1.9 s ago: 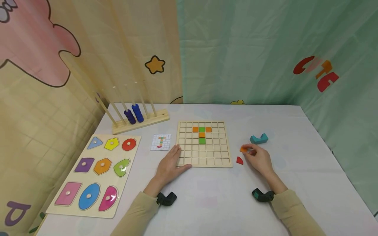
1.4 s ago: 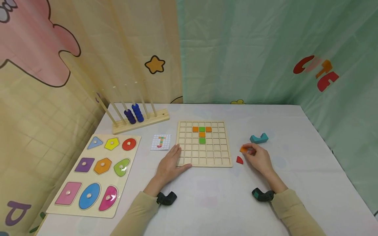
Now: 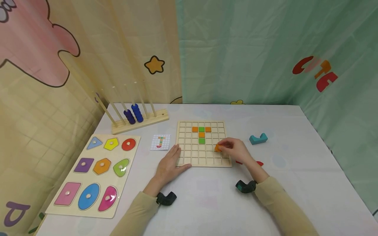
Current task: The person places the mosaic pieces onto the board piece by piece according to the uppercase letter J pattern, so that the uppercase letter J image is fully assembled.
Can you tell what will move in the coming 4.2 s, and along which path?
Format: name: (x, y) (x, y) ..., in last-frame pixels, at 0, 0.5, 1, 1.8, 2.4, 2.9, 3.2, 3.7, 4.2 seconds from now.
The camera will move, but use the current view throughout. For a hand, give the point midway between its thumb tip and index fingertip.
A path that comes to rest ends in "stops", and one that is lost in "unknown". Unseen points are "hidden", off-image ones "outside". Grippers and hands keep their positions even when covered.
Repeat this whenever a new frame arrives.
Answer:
orange square mosaic tile: (218, 148) (203, 146) stops
red quarter-circle mosaic tile: (239, 163) (239, 163) (239, 163) (239, 163) (239, 163) (238, 159) (239, 158) (239, 158) (240, 155)
right hand: (218, 147) (202, 145) (201, 146) (228, 145) (236, 153) (236, 156) stops

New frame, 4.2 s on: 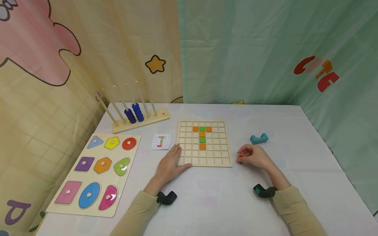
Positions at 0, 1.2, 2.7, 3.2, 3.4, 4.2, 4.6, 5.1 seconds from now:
red quarter-circle mosaic tile: (241, 155) (202, 153) stops
right hand: (237, 157) (203, 151) (234, 152) (250, 155) (252, 157) (259, 161) stops

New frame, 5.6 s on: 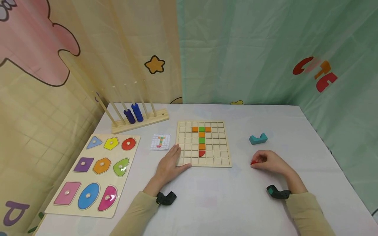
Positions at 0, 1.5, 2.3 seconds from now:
red quarter-circle mosaic tile: (254, 162) (196, 152) (195, 153)
right hand: (252, 165) (195, 151) (194, 154)

